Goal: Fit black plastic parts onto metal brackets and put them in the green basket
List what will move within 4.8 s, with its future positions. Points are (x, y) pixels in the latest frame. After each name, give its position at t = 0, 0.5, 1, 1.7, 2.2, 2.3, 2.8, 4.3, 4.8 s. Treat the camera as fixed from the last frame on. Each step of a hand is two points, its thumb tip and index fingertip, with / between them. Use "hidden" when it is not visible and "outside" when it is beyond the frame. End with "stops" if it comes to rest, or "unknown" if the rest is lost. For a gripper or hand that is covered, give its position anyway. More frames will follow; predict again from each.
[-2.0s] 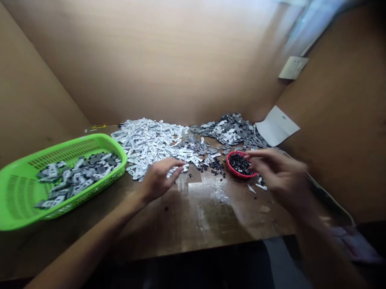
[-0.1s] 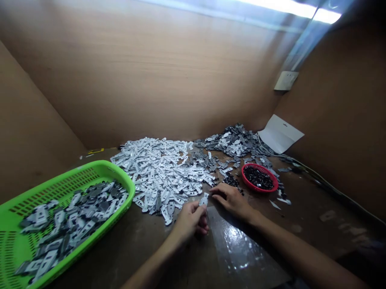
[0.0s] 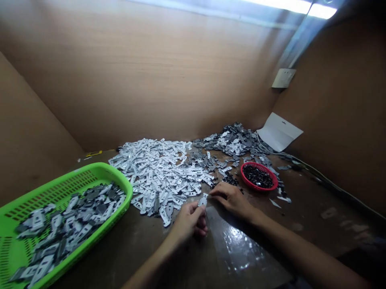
light metal bracket: (203, 201) (215, 208) (223, 205) (220, 204) (223, 205) (223, 206) (221, 202) (221, 202) (220, 206)
left hand: (206, 206)/(204, 215) (214, 207)/(213, 218) (220, 202)/(221, 214) (217, 202)/(218, 214) (220, 204)/(219, 216) (221, 205)/(220, 217) (217, 201)/(213, 209) (218, 201)/(214, 210) (220, 203)/(216, 213)
right hand: (216, 196)/(211, 195) (226, 192)/(223, 191) (233, 207)/(230, 204) (230, 208)/(226, 203) (228, 195)/(229, 205) (227, 199)/(230, 207) (229, 189)/(230, 198) (236, 189)/(229, 189) (229, 205)/(226, 204)

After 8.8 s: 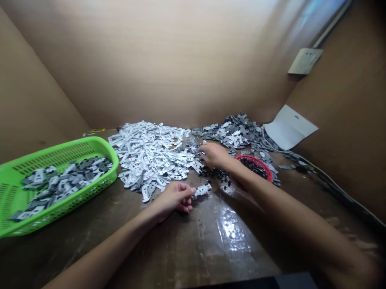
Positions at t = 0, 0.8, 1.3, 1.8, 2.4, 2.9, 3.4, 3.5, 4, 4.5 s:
light metal bracket: (203, 190) (203, 190) (203, 187) (201, 188) (201, 189) (201, 190) (199, 189) (199, 188) (200, 186) (196, 182)
slotted metal cover plate: hidden (208, 161) (217, 160) (208, 176) (204, 182) (202, 186) (200, 187) (200, 185) (200, 185) (196, 181)
left hand: (197, 189)/(192, 199) (198, 188)/(193, 197) (197, 186)/(192, 196) (197, 187)/(191, 196) (196, 186)/(192, 196) (197, 187)/(193, 198) (196, 186)/(192, 195) (195, 185)/(191, 195) (196, 185)/(194, 192) (197, 186)/(196, 188)
right hand: (202, 155)/(199, 152) (207, 165)/(207, 162) (221, 163)/(217, 158) (216, 168)/(212, 166) (213, 177)/(210, 174) (208, 180)/(208, 181) (208, 179)/(207, 180) (207, 179)/(207, 179) (209, 181)/(207, 187) (204, 178)/(201, 182)

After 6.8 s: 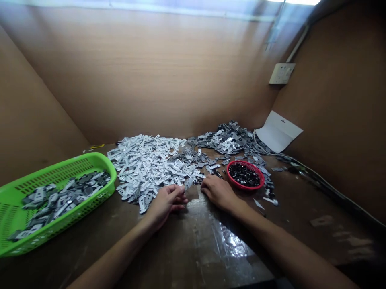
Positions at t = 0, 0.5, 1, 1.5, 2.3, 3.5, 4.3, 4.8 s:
light metal bracket: (188, 184) (193, 189) (195, 196) stops
left hand: (185, 188)/(184, 192) (189, 192)/(187, 199) (190, 196)/(186, 204) stops
right hand: (204, 189)/(204, 188) (203, 184)/(201, 184) (204, 182)/(203, 181) (202, 184)/(204, 184) (199, 191)/(202, 188) (200, 193)/(198, 192) (201, 191)/(197, 190) (207, 179)/(203, 177)

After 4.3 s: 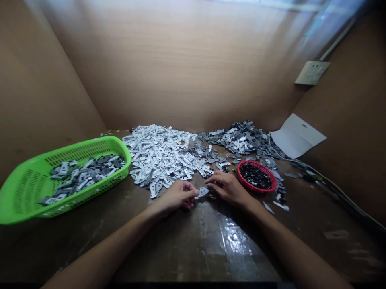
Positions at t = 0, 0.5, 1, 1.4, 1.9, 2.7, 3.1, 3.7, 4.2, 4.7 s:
small black plastic part: hidden hidden hidden (217, 173) (207, 183) hidden hidden hidden hidden hidden
right hand: (211, 185)/(207, 184) (218, 175)/(214, 173) (211, 176)/(210, 175) (218, 171)/(217, 171) (210, 183)/(209, 180) (202, 198)/(200, 196) (204, 195)/(200, 193) unknown

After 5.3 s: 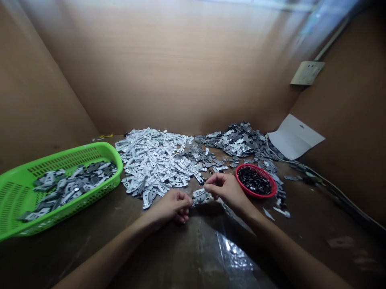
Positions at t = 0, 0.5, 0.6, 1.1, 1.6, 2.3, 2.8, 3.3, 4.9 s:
light metal bracket: (201, 200) (199, 202) (199, 201) (199, 201) (199, 201) (199, 201) (199, 201) (196, 197) (76, 153)
slotted metal cover plate: (200, 193) (199, 198) (199, 198) (199, 198) (200, 197) (200, 197) (199, 198) (198, 195) (77, 151)
left hand: (195, 201)/(192, 206) (195, 201)/(191, 207) (195, 202)/(191, 207) (195, 202)/(191, 207) (194, 202)/(191, 207) (195, 202)/(191, 207) (195, 202)/(191, 208) (193, 198)/(189, 203) (85, 158)/(71, 158)
right hand: (207, 187)/(207, 187) (205, 191)/(206, 191) (205, 192)/(205, 191) (205, 192)/(206, 191) (206, 190)/(206, 190) (206, 191)/(207, 190) (205, 192)/(205, 192) (205, 188)/(205, 188) (245, 156)/(244, 146)

